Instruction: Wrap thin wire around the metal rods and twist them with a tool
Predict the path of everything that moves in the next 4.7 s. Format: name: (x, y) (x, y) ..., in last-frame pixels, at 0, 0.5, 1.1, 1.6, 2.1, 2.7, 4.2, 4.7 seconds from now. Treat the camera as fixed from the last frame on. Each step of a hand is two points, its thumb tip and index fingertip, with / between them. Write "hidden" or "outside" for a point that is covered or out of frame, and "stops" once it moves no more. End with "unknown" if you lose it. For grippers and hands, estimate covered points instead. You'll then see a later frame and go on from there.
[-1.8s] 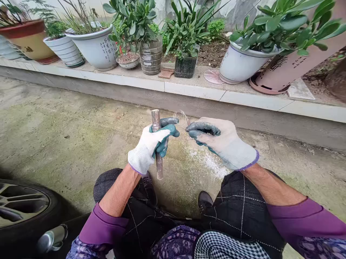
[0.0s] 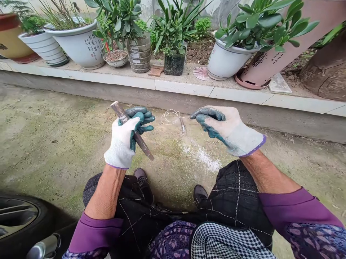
rusty metal rod: (132, 131) (148, 142) (142, 135) (131, 137) (151, 134) (148, 138) (150, 137) (151, 142)
thin coiled wire: (171, 117) (176, 129) (161, 122) (150, 122) (172, 126) (175, 123) stops
left hand: (144, 116)/(143, 113) (168, 134)/(169, 125) (159, 124)/(155, 121) (147, 125)/(144, 122) (169, 125)/(166, 124) (166, 127)/(167, 121) (167, 128)/(167, 125) (170, 132)/(169, 128)
right hand: (198, 120)/(194, 120) (196, 123)/(193, 123) (193, 127)/(189, 128) (195, 128)/(194, 128) (175, 135)/(170, 128) (187, 127)/(182, 126) (182, 127)/(183, 129) (183, 122)/(185, 123)

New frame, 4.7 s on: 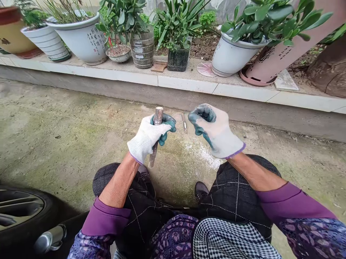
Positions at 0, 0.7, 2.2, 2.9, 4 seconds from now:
rusty metal rod: (155, 136) (157, 136) (154, 137) (151, 139) (163, 133)
thin coiled wire: (180, 120) (179, 121) (180, 128) (179, 125) (178, 132)
left hand: (174, 126)/(173, 123) (175, 129)/(175, 124) (171, 133)/(176, 128) (172, 135)/(173, 132) (171, 137)/(168, 140)
right hand: (188, 117)/(189, 118) (181, 123)/(182, 127) (181, 126)/(185, 133) (186, 125)/(182, 122) (185, 131)/(179, 128)

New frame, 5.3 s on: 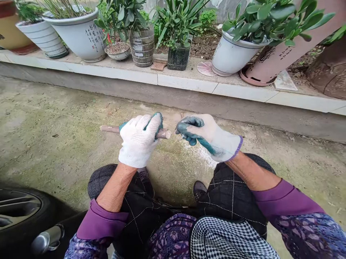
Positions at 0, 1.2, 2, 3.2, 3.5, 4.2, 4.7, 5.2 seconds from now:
rusty metal rod: (136, 132) (160, 153) (163, 141) (157, 152) (148, 131) (144, 137) (149, 131) (146, 138)
thin coiled wire: (173, 129) (179, 129) (180, 133) (177, 131) (174, 132) (173, 122) (176, 130) (172, 124)
left hand: (158, 126)/(158, 120) (171, 128)/(169, 134) (172, 140)/(174, 133) (171, 128)/(169, 136) (166, 132)/(164, 130) (158, 125)/(158, 124) (165, 133)/(163, 127) (160, 125)/(159, 125)
right hand: (180, 131)/(177, 135) (190, 129)/(185, 128) (184, 137)/(183, 138) (190, 128)/(185, 130) (188, 135)/(180, 132) (196, 116)/(185, 115) (181, 131)/(181, 136) (188, 121)/(184, 127)

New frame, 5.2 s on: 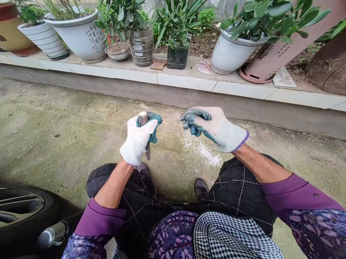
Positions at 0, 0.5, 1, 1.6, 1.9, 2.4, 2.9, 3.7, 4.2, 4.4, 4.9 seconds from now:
rusty metal rod: (145, 134) (146, 123) (146, 131) (149, 136) (153, 140) (155, 145) (152, 149) (152, 148) (156, 150) stops
thin coiled wire: (171, 119) (181, 120) (187, 111) (186, 117) (185, 118) (175, 124) (176, 130) (174, 130) (172, 127) (170, 124) (174, 124)
left hand: (159, 120)/(158, 121) (163, 126)/(161, 122) (162, 140)/(163, 137) (169, 127)/(170, 123) (172, 130)/(174, 125) (170, 118)/(171, 127) (170, 128)/(172, 128) (170, 127)/(169, 131) (171, 125)/(170, 130) stops
right hand: (186, 116)/(183, 122) (184, 125)/(184, 127) (195, 108)/(196, 111) (184, 120)/(180, 120) (183, 120)/(177, 117) (177, 123)/(171, 120) (181, 125)/(173, 122) (178, 128)/(169, 124) (177, 130)/(171, 127) (177, 127)/(170, 121) (180, 129)/(172, 125)

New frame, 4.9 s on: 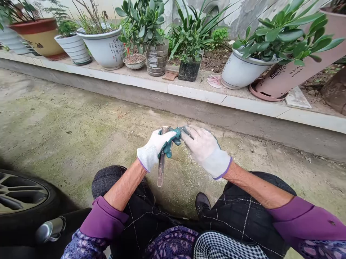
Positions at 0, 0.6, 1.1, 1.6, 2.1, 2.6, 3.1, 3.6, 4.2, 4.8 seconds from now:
rusty metal rod: (162, 156) (159, 144) (167, 135) (162, 146) (164, 155) (168, 159) (164, 149) (166, 147) (165, 151) (166, 155)
thin coiled wire: (181, 134) (183, 135) (183, 138) (183, 140) (178, 152) (179, 147) (185, 140) (184, 142) (184, 139) (186, 138)
left hand: (180, 133)/(178, 137) (176, 131)/(176, 129) (182, 142)/(181, 139) (180, 138)/(181, 135) (182, 139)/(180, 142) (181, 139)/(180, 140) (182, 140)/(182, 139) (183, 141)/(180, 142) (182, 140)/(181, 141) (183, 145)/(184, 143)
right hand: (186, 139)/(179, 134) (188, 139)/(178, 132) (181, 138)/(182, 139) (189, 135)/(187, 135) (185, 146)/(189, 153) (193, 131)/(196, 143) (187, 136)/(191, 147) (190, 142)/(185, 141) (189, 135)/(186, 134) (189, 138)/(186, 130)

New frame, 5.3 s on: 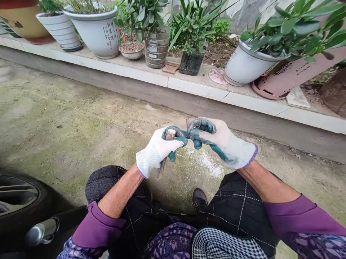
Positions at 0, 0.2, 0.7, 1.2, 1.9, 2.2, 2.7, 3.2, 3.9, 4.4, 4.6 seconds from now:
rusty metal rod: (165, 153) (163, 164) (161, 163) (161, 162) (165, 142) (166, 142) (165, 142) (157, 163) (167, 146) (160, 169) (160, 169)
thin coiled wire: (187, 137) (184, 143) (178, 151) (180, 148) (188, 141) (185, 141) (185, 143) (173, 149) (185, 143) (179, 152) (178, 151)
left hand: (185, 144)/(183, 142) (184, 141)/(181, 140) (184, 145)/(185, 146) (181, 143)/(183, 147) (180, 145)/(182, 140) (178, 146)/(181, 141) (179, 145)/(181, 143) (177, 142)/(180, 143) (178, 146)/(178, 140) (180, 146)/(178, 149) (180, 146)/(177, 150)
right hand: (190, 136)/(191, 135) (192, 137)/(191, 136) (193, 142)/(194, 142) (196, 141)/(191, 139) (194, 148)/(191, 138) (194, 144)/(187, 136) (192, 145)/(188, 144) (199, 144)/(190, 139) (193, 145)/(199, 151) (195, 149)/(185, 143) (194, 151)/(186, 144)

